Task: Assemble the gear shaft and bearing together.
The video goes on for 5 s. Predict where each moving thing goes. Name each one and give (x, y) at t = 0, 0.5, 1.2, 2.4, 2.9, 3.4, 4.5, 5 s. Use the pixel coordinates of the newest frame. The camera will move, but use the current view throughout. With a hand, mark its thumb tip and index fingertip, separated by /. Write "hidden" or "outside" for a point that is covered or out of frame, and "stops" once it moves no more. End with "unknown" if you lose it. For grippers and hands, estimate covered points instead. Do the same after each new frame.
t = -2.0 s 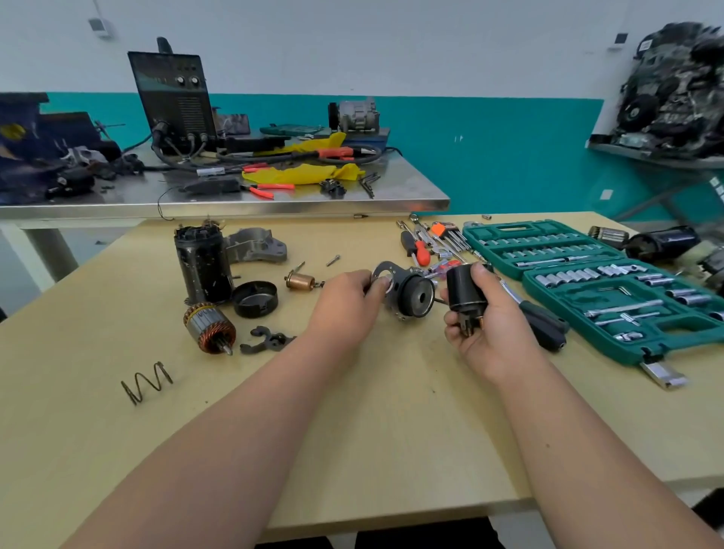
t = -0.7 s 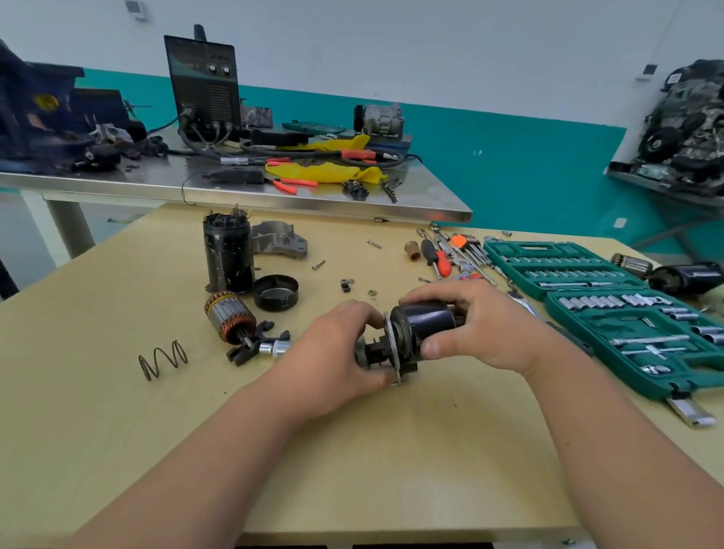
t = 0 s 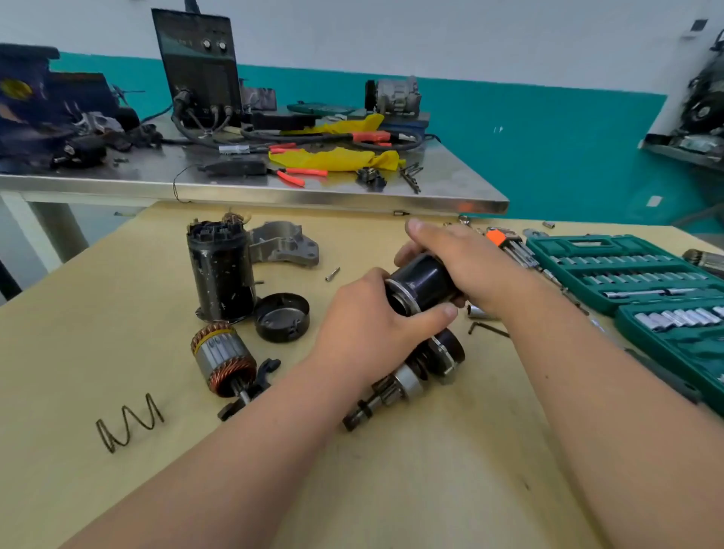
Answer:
black cylindrical solenoid: (420, 285) (422, 288) (423, 328) (490, 297) (447, 302) (426, 301) (413, 325) (413, 348)
gear shaft assembly with mounting plate: (416, 368) (413, 382) (466, 416) (509, 317) (462, 380) (456, 400) (447, 384) (453, 388)
left hand: (453, 307)/(406, 297) (406, 315)/(371, 298) (466, 380)/(421, 280) (501, 315)/(464, 291) (465, 319)/(416, 291) (448, 322)/(389, 299) (467, 325)/(429, 309) (481, 405)/(430, 308)
right hand: (406, 217)/(390, 259) (404, 332)/(419, 234) (425, 357)/(426, 280) (504, 348)/(507, 354) unknown

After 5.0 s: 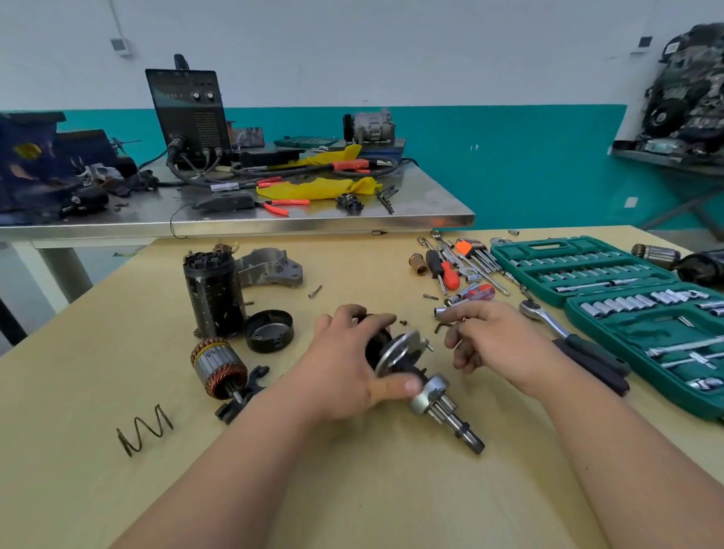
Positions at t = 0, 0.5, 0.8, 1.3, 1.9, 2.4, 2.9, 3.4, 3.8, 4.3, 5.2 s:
black cylindrical solenoid: (377, 343) (368, 362) (361, 358) (328, 351) (317, 344) (308, 335) (312, 338) (314, 345) (335, 351) (363, 374) (361, 376)
gear shaft assembly with mounting plate: (415, 376) (415, 388) (402, 385) (389, 344) (359, 358) (369, 348) (363, 358) (356, 345) (375, 315) (390, 328) (395, 336)
left hand: (428, 382)/(394, 310) (356, 376)/(394, 320) (374, 378)/(383, 327) (339, 338)/(338, 321) (355, 389)/(352, 307) (347, 367)/(346, 310) (354, 371)/(348, 310) (352, 377)/(344, 311) (366, 385)/(362, 314) (397, 415)/(400, 344) (399, 417)/(398, 349)
right hand: (465, 330)/(438, 322) (466, 331)/(441, 328) (372, 450)/(387, 344) (375, 357)/(389, 321) (348, 356)/(334, 308) (361, 291)/(337, 269) (351, 330)/(351, 334) (349, 344)/(343, 352) (370, 335)/(364, 338) (396, 337)/(388, 352) (399, 356)/(391, 372)

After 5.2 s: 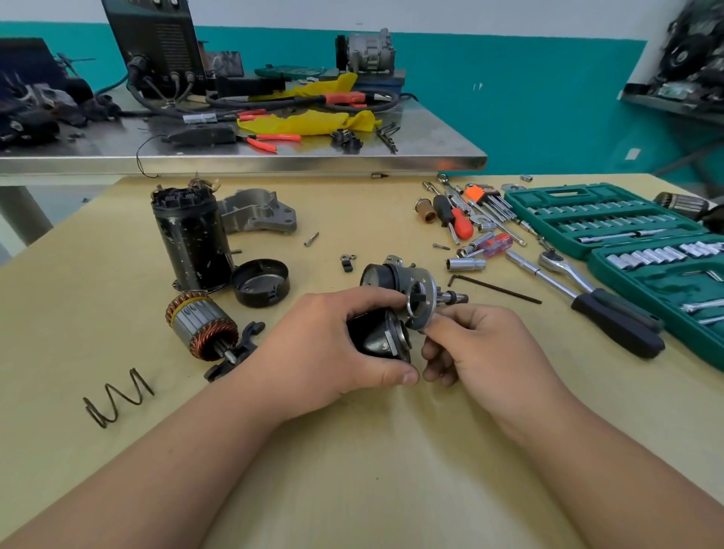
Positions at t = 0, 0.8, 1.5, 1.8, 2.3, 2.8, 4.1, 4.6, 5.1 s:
black cylindrical solenoid: (377, 336) (377, 334) (377, 334) (378, 334) (380, 336) (374, 347) (379, 348) (383, 336) (379, 311)
gear shaft assembly with mounting plate: (409, 290) (406, 290) (408, 288) (408, 289) (410, 288) (406, 290) (408, 287) (424, 284) (416, 299)
left hand: (421, 382)/(422, 305) (419, 381)/(419, 304) (417, 378)/(413, 297) (417, 379)/(412, 298) (422, 383)/(414, 299) (409, 398)/(412, 306) (416, 395)/(411, 293) (422, 391)/(424, 284) (408, 371)/(427, 264)
right hand: (417, 312)/(411, 331) (415, 316)/(407, 337) (418, 319)/(411, 337) (418, 320)/(410, 334) (419, 324)/(410, 335) (415, 326)/(407, 339) (413, 309)/(406, 316) (434, 289)/(432, 321) (398, 325)/(401, 344)

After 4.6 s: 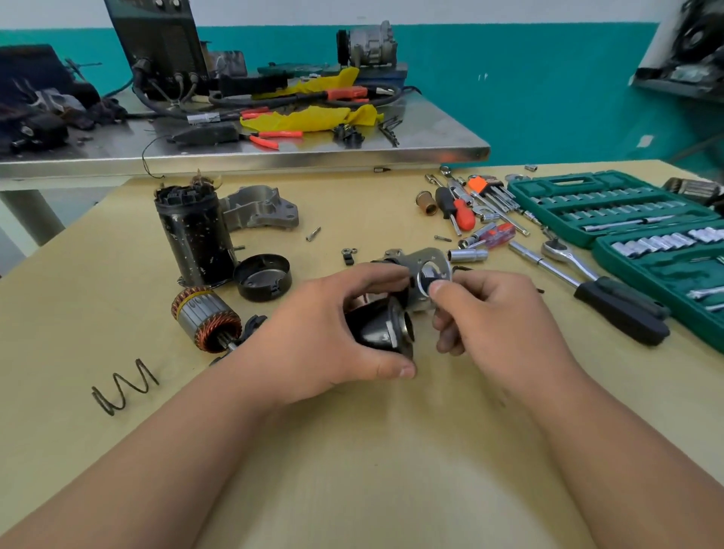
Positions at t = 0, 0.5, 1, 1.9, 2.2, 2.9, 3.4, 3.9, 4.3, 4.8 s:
black cylindrical solenoid: (379, 326) (375, 302) (346, 272) (318, 293) (317, 294) (317, 295) (308, 293) (307, 292) (293, 281) (301, 274)
gear shaft assembly with mounting plate: (421, 275) (411, 289) (394, 281) (361, 260) (363, 259) (367, 265) (361, 274) (357, 280) (354, 282) (359, 304)
left hand: (418, 379)/(419, 274) (404, 360)/(422, 254) (395, 292)/(386, 251) (347, 311)/(325, 243) (348, 321)/(328, 244) (362, 327)/(315, 229) (359, 316)/(323, 232) (360, 326)/(334, 248) (342, 283)/(323, 257) (345, 270)/(331, 256)
right hand: (431, 280)/(429, 311) (395, 315)/(397, 334) (401, 304)/(373, 298) (360, 278)/(342, 264) (361, 283)/(344, 269) (359, 290)/(344, 281) (354, 298)/(337, 288) (355, 298)/(339, 287) (347, 295)/(331, 288) (348, 282)/(336, 285)

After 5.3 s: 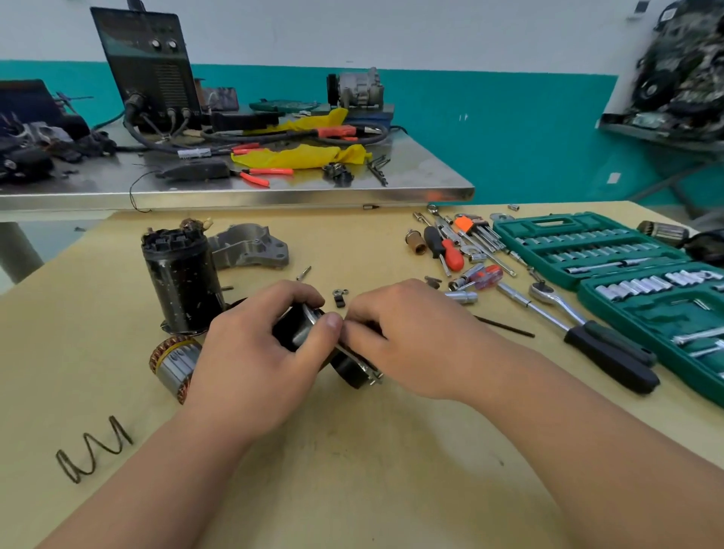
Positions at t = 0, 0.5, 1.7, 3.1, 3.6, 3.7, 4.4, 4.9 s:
black cylindrical solenoid: (293, 327) (280, 323) (279, 323) (284, 325) (285, 325) (288, 324) (290, 321) (286, 314)
gear shaft assembly with mounting plate: (358, 360) (361, 337) (359, 345) (361, 348) (360, 347) (363, 347) (364, 352) (351, 354)
screwdriver with clear red handle: (483, 277) (483, 277) (398, 305) (398, 294) (395, 296) (404, 295) (407, 315) (405, 322)
left hand: (333, 317)/(330, 308) (320, 312)/(320, 299) (313, 312)/(320, 301) (321, 314)/(326, 301) (322, 315)/(326, 301) (325, 316)/(329, 302) (331, 313)/(332, 302) (321, 314)/(324, 304)
right hand: (328, 314)/(362, 347) (489, 286)/(470, 266) (391, 312)/(369, 296) (381, 292)/(371, 276) (376, 280)/(372, 288) (386, 288)/(375, 273) (390, 316)/(384, 296) (397, 307)/(391, 304)

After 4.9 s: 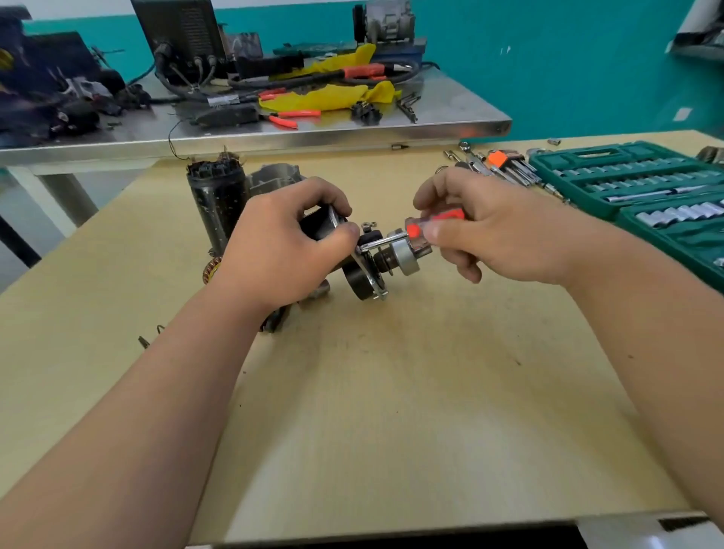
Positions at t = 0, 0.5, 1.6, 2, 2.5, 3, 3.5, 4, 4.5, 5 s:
black cylindrical solenoid: (318, 225) (318, 228) (313, 258) (328, 263) (327, 266) (325, 264) (327, 264) (328, 275) stops
gear shaft assembly with mounting plate: (378, 263) (380, 263) (377, 265) (386, 268) (386, 270) (379, 273) (381, 272) (376, 277) stops
screwdriver with clear red handle: (429, 226) (422, 229) (457, 250) stops
left hand: (350, 226)/(353, 216) (352, 228)/(355, 218) (352, 277)/(345, 192) (369, 283)/(359, 197) (367, 282)/(356, 199) (366, 283)/(350, 193) (368, 284)/(352, 196) (365, 278)/(357, 239) (366, 274)/(359, 240) (370, 278)/(359, 252)
right hand: (422, 219)/(416, 215) (403, 191)/(408, 218) (427, 231)/(421, 230) (421, 236)/(413, 224) (433, 244)/(438, 242) (365, 254)/(370, 261) (359, 244)/(356, 251) (362, 248)/(354, 253) (358, 240)/(353, 242) (358, 242)/(353, 244)

